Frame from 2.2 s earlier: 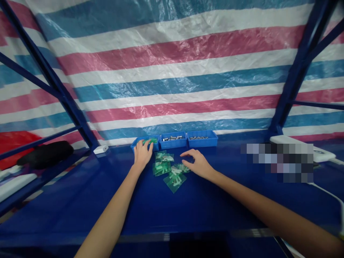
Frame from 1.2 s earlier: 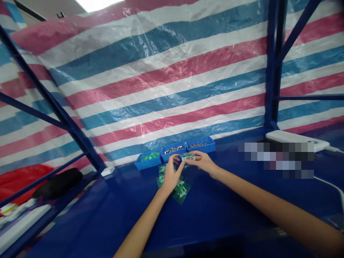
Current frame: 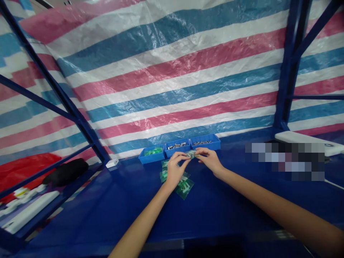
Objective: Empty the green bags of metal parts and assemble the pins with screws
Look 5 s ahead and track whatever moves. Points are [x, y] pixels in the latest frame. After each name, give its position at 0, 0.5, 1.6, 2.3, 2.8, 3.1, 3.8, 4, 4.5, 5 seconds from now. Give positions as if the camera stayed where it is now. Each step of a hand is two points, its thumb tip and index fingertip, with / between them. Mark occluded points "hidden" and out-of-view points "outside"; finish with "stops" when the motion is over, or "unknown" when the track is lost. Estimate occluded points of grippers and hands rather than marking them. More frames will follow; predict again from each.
green bag of metal parts: [191, 154] [172, 151] [155, 153] hidden hidden hidden hidden hidden hidden hidden
green bag of metal parts: hidden hidden hidden hidden hidden [197, 155] [186, 160] [187, 160] [186, 160] [158, 148]
green bag of metal parts: [185, 188] [185, 188] [185, 188] [185, 188] [188, 177] stops
left hand: [190, 159]/[191, 159] [172, 152]/[170, 150] [156, 153]/[156, 152] [174, 165]/[169, 160] [185, 166]/[181, 161] [185, 162]/[184, 160] [183, 156]/[182, 161] [185, 158]/[183, 157] [183, 160]/[183, 160] [157, 149]/[157, 148]
right hand: [195, 155]/[195, 154] [190, 155]/[190, 153] [189, 161]/[189, 163] [185, 206]/[174, 180] [188, 174]/[186, 169] [191, 157]/[193, 157] [189, 158]/[188, 155] [190, 157]/[190, 154] [192, 161]/[190, 161] [188, 160]/[188, 156]

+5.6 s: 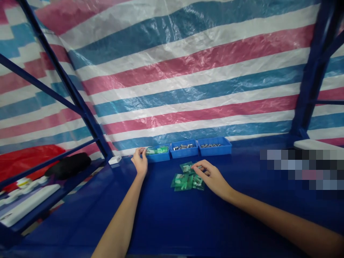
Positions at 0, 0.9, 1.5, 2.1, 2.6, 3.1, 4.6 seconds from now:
green bag of metal parts: hidden hidden hidden [201, 164] [193, 156] [199, 163] [155, 151]
left hand: [144, 150]/[144, 149] [155, 153]/[154, 154] [202, 185]/[203, 164] [195, 168]/[194, 160] [195, 161]/[192, 167] [192, 165]/[199, 160] [148, 153]/[152, 150]
right hand: [195, 168]/[192, 171] [193, 183]/[193, 171] [202, 170]/[195, 167] [204, 159]/[202, 159] [199, 159]/[198, 153] [204, 162]/[200, 164] [194, 182]/[192, 175]

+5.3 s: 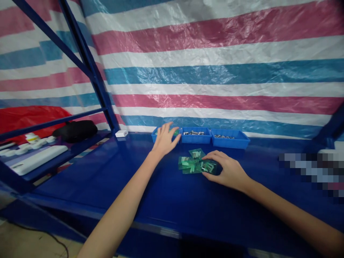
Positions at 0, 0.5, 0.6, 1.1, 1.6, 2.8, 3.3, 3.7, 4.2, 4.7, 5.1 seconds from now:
green bag of metal parts: [210, 167] [215, 160] [215, 158] [213, 150] [210, 152] [191, 138] [158, 129] [166, 131] [165, 131] [167, 131] hidden
left hand: [180, 137]/[179, 131] [212, 165]/[213, 154] [214, 165]/[215, 152] [208, 149]/[206, 152] [210, 149]/[206, 148] [188, 135]/[186, 136] [151, 125]/[152, 124] [161, 130]/[161, 127] [158, 129]/[161, 128] [163, 130]/[165, 133] [163, 129]/[163, 131]
right hand: [206, 173]/[203, 161] [211, 164]/[210, 155] [214, 163]/[211, 152] [215, 153]/[214, 141] [218, 149]/[217, 147] [220, 146]/[215, 147] [218, 151]/[210, 156] [215, 153]/[208, 158] [215, 152]/[207, 158] [212, 155]/[204, 160] [213, 155]/[205, 161]

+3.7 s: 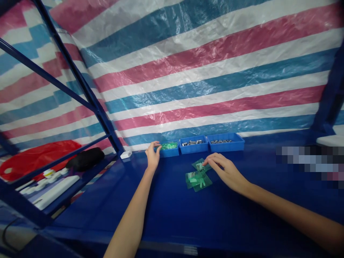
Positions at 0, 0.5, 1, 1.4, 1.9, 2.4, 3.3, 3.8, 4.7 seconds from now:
green bag of metal parts: [200, 166] [200, 166] [200, 166] [200, 166] [200, 166] [203, 161] [207, 151] [209, 152] [216, 155]
green bag of metal parts: [202, 183] [202, 183] [202, 183] [202, 183] [202, 183] [213, 168] [212, 177] stops
left hand: [161, 146]/[160, 143] [158, 145]/[161, 144] [163, 145]/[165, 147] [163, 145]/[163, 146] [174, 143]/[173, 140] [220, 169]/[211, 152] [209, 155]/[205, 156] [213, 156]/[208, 165] [214, 158]/[216, 157]
right hand: [209, 161]/[205, 167] [209, 160]/[204, 166] [207, 163]/[202, 169] [208, 163]/[203, 170] [208, 166]/[203, 165] [212, 168]/[206, 161] [211, 155]/[210, 152] [215, 151]/[212, 145] [219, 155]/[219, 155]

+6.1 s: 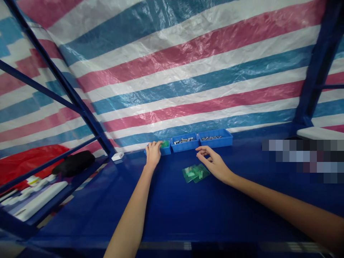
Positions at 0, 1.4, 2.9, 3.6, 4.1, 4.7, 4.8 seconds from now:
green bag of metal parts: [190, 173] [190, 173] [196, 148] [150, 146] [153, 148] [157, 146] [158, 146]
left hand: [160, 146]/[163, 143] [183, 152]/[184, 153] [194, 151]/[192, 152] [144, 146]/[145, 143] [146, 149]/[148, 146] [154, 148]/[156, 146] [153, 148]/[155, 145]
right hand: [199, 155]/[196, 151] [201, 181]/[199, 166] [202, 149]/[203, 144] [200, 154]/[198, 152] stops

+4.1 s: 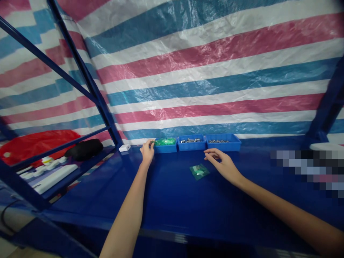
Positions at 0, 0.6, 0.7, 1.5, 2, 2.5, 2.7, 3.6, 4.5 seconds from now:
green bag of metal parts: [199, 171] [199, 171] [199, 171] [199, 171] [199, 171] [199, 171] [199, 171] [206, 157] [193, 140]
left hand: [153, 144]/[155, 142] [161, 143]/[163, 142] [160, 143]/[162, 141] [160, 145]/[162, 145] [160, 145]/[160, 141] [166, 146]/[166, 142] [188, 151]/[187, 154] [207, 160]/[202, 156] [187, 142]/[187, 140]
right hand: [207, 155]/[204, 153] [206, 156]/[204, 154] [206, 156]/[204, 154] [201, 166]/[199, 164] [200, 180]/[194, 166] [200, 180]/[196, 165] [200, 179]/[196, 164] [209, 153]/[206, 149] [208, 152]/[210, 148]

